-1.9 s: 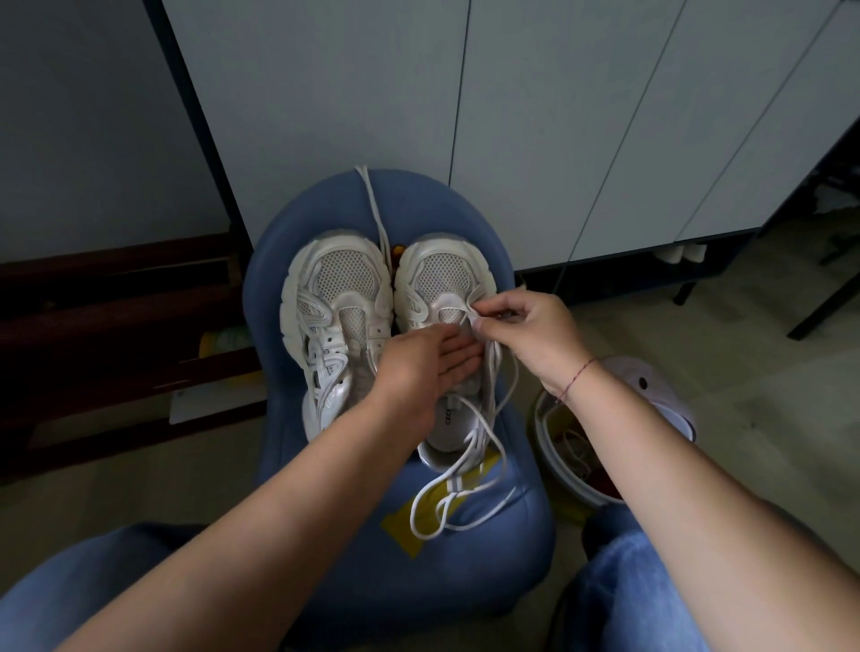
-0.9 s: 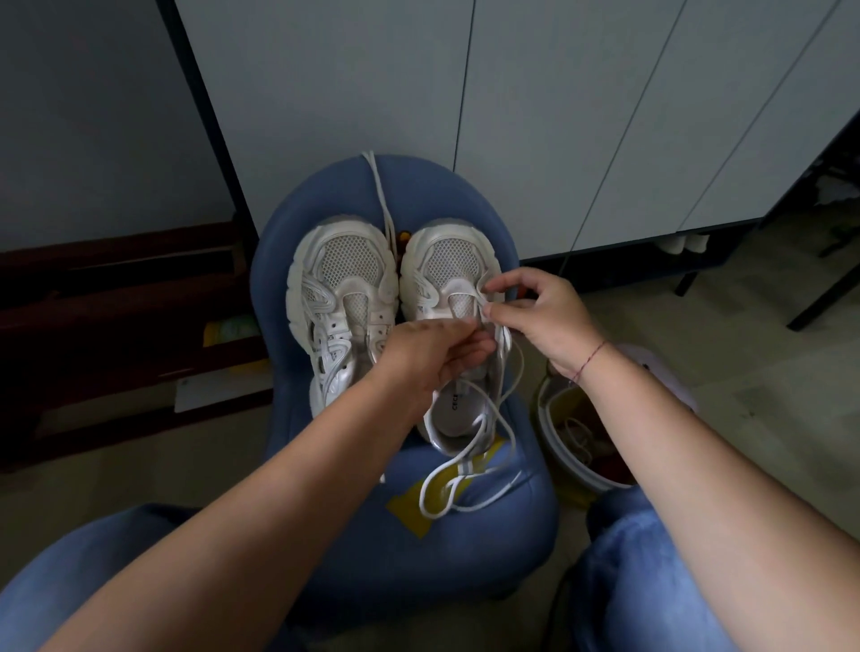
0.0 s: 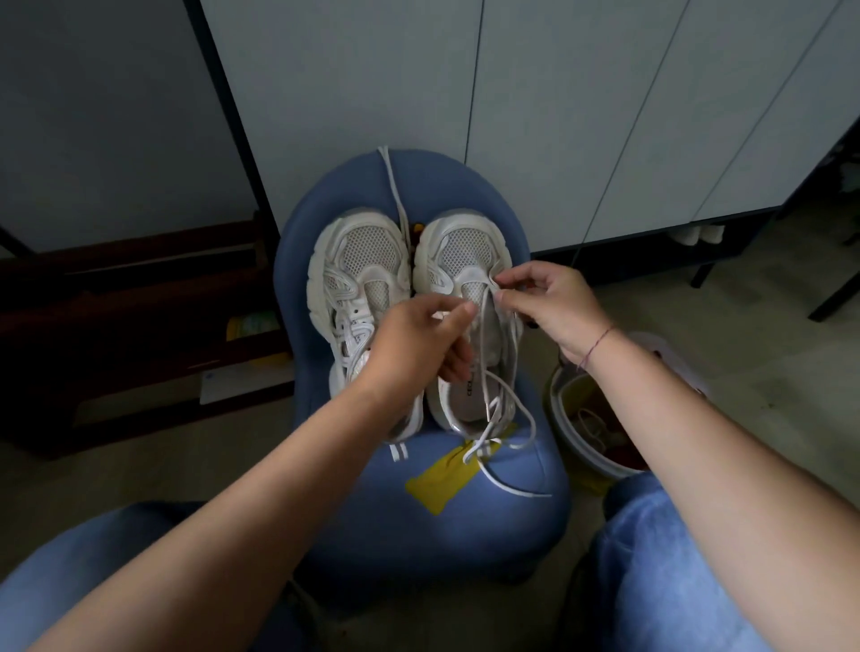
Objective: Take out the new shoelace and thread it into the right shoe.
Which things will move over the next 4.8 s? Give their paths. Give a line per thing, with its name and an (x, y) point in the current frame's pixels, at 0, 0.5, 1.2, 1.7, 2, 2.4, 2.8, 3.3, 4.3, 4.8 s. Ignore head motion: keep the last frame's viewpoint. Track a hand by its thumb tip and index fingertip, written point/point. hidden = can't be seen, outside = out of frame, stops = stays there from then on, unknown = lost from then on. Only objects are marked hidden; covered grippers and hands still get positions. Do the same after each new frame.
white shoelace: (486, 393) (495, 397) (498, 404) (492, 412) (492, 412) (497, 407) (498, 408) (490, 413) (490, 436) (491, 421)
left hand: (469, 302)/(477, 314) (489, 297)/(497, 314) (502, 476)/(500, 493) (486, 459)/(484, 472) (473, 327)/(478, 343) (482, 294)/(495, 317) (483, 296)/(502, 315) (493, 323)/(490, 338) (479, 346)/(478, 366) (488, 296)/(501, 325)

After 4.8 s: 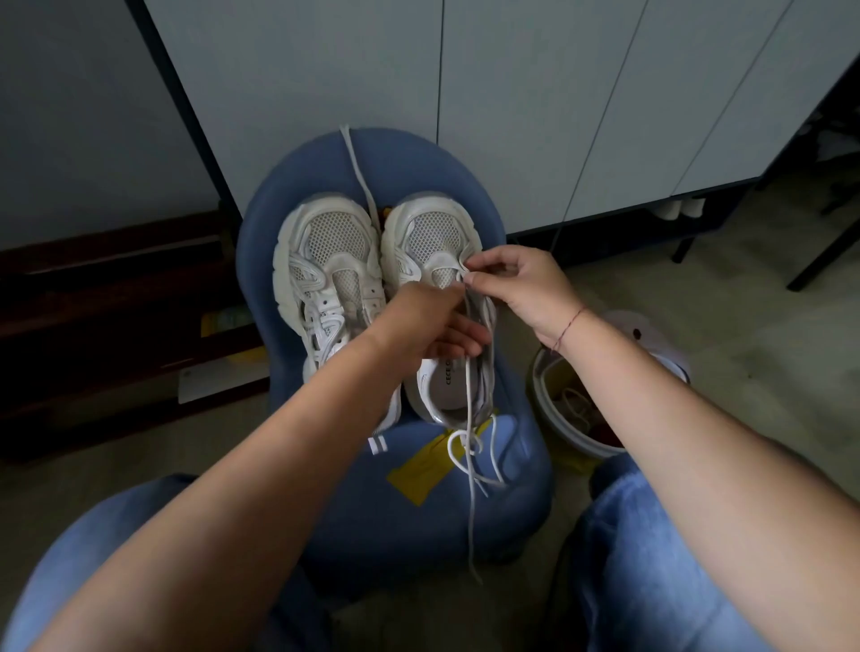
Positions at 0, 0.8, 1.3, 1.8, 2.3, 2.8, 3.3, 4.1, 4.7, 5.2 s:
white shoelace: (469, 410) (460, 424) (459, 415) (465, 386) (484, 334) (485, 367) (439, 309) (440, 273) (442, 266) (454, 265)
left hand: (462, 281)/(476, 311) (470, 391)/(462, 415) (438, 327)/(449, 347) (467, 304)/(491, 316) (478, 333)/(497, 351) (493, 403)/(475, 394) (439, 324)/(450, 341) (414, 291)/(426, 307) (410, 294)/(418, 303) (394, 294)/(416, 313)
right hand: (465, 277)/(466, 262) (465, 279)/(465, 262) (456, 269)/(470, 268) (494, 276)/(464, 290) (494, 263)/(482, 272) (501, 283)/(493, 281) (507, 257)/(485, 270) (548, 212)/(545, 218) (517, 220)/(506, 231) (567, 208)/(553, 211)

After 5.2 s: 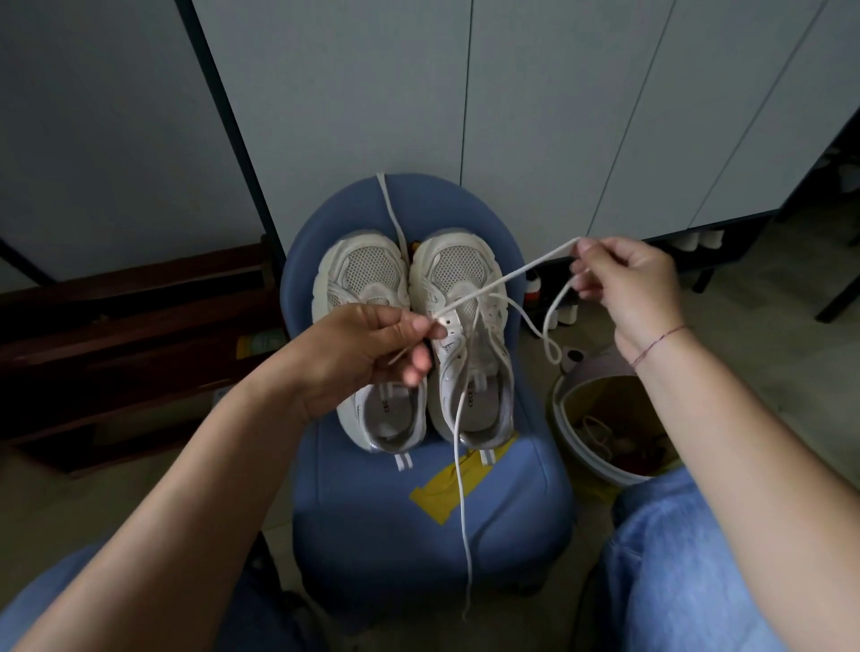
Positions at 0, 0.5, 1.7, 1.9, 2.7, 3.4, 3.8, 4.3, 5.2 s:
white shoelace: (477, 293) (459, 397) (457, 390) (456, 391) (450, 393) (445, 382) (448, 377) (447, 373) (444, 387)
left hand: (424, 319)/(443, 336) (413, 288)/(422, 292) (416, 290)/(411, 285) (425, 288)/(418, 285) (435, 262)/(429, 310) (460, 353)/(440, 306) (423, 347)/(435, 309) (426, 345)/(430, 303) (426, 333)/(426, 298)
right hand: (580, 243)/(568, 245) (463, 323)/(452, 321) (452, 305)/(448, 302) (452, 304)/(448, 303) (463, 310)/(446, 306) (443, 312)/(440, 310) (451, 300)/(444, 315) (445, 313)/(441, 317) (464, 316)/(449, 309)

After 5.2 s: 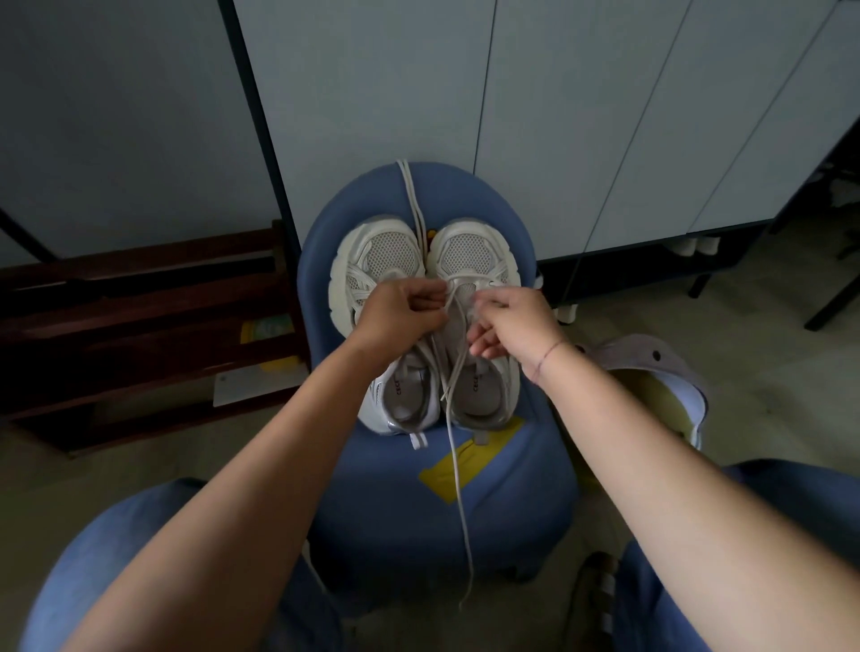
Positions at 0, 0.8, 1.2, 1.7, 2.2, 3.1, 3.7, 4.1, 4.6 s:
white shoelace: (457, 370) (460, 379) (452, 385) (453, 384) (455, 398) (450, 414) (442, 415) (455, 404) (448, 395)
left hand: (440, 318)/(441, 284) (444, 317)/(443, 283) (444, 316)/(443, 283) (443, 315)/(442, 284) (443, 317)/(441, 284) (444, 318)/(441, 286) (446, 316)/(444, 284) (444, 319)/(443, 286) (459, 290)/(453, 266)
right hand: (479, 302)/(465, 294) (463, 441)/(465, 451) (456, 320)/(460, 295) (451, 314)/(454, 325) (450, 536)/(458, 545) (464, 537)/(457, 505) (433, 442)/(433, 447) (465, 411)/(471, 434) (485, 288)/(490, 286)

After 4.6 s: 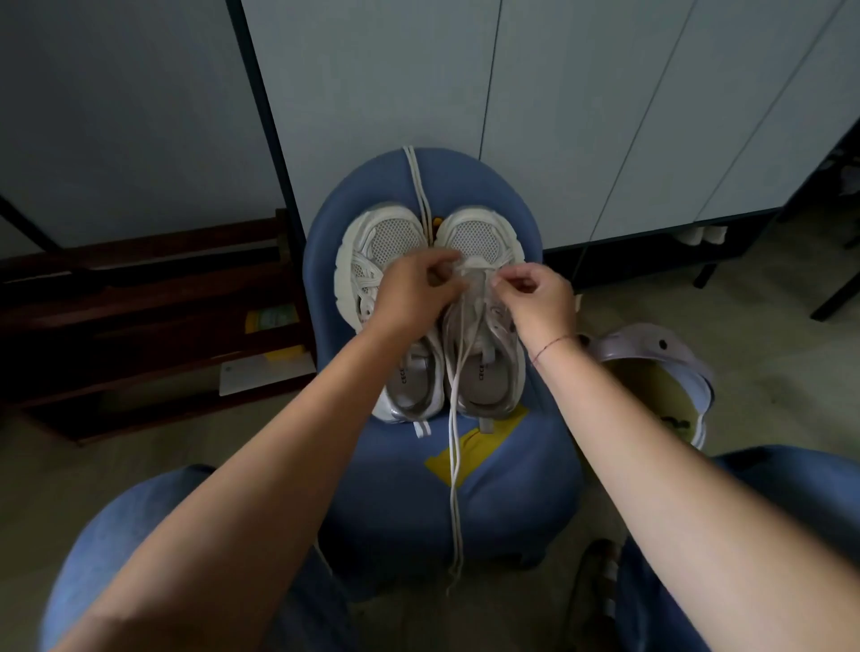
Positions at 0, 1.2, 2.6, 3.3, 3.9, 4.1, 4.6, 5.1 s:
white shoelace: (453, 383) (453, 383) (462, 405) (485, 413) (485, 408) (483, 405) (496, 374) (512, 389)
left hand: (465, 278)/(459, 254) (466, 251)/(469, 269) (465, 246)/(469, 250) (463, 241)/(467, 246) (465, 241)/(473, 244) (463, 240)/(472, 247) (445, 258)/(451, 323) (487, 316)/(515, 328)
right hand: (491, 275)/(496, 274) (478, 372)/(473, 383) (444, 364)/(449, 371) (476, 433)/(464, 455) (478, 454)/(474, 490) (474, 457)/(467, 493) (485, 382)/(463, 419) (508, 420)/(494, 457)

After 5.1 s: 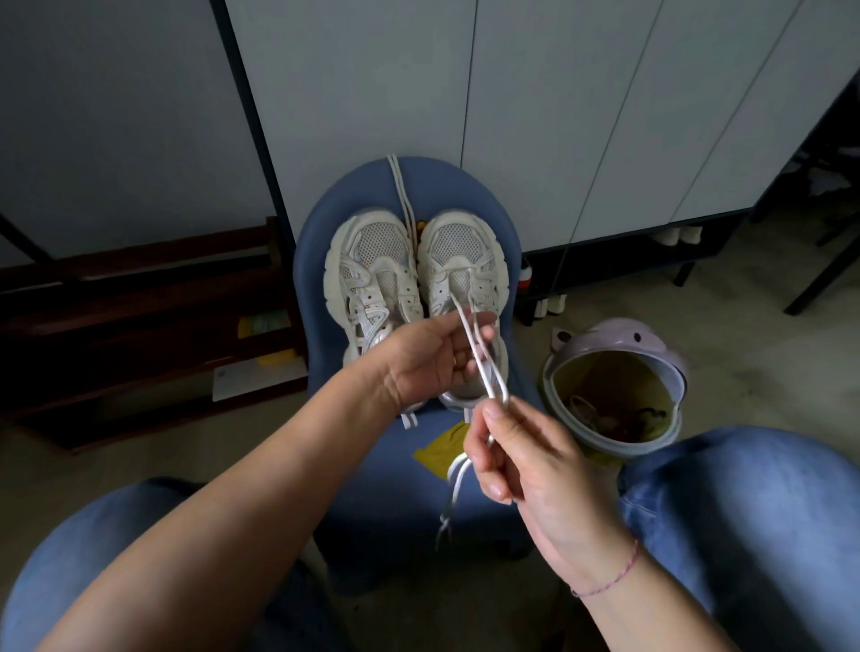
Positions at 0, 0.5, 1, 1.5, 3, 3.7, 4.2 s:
white shoelace: (490, 376) (504, 373) (481, 286) (525, 305) (471, 265) (470, 273) (474, 275)
left hand: (468, 311)/(494, 322) (453, 292)/(464, 309) (319, 231)/(330, 244) (497, 269)/(517, 308) (463, 262)/(462, 280) (455, 290)/(474, 279) (466, 291)/(484, 283)
right hand: (483, 400)/(471, 435) (524, 402)/(501, 408) (623, 361)/(598, 381) (589, 286)/(565, 304) (475, 267)/(476, 263) (475, 284)/(478, 285) (483, 275)/(485, 279)

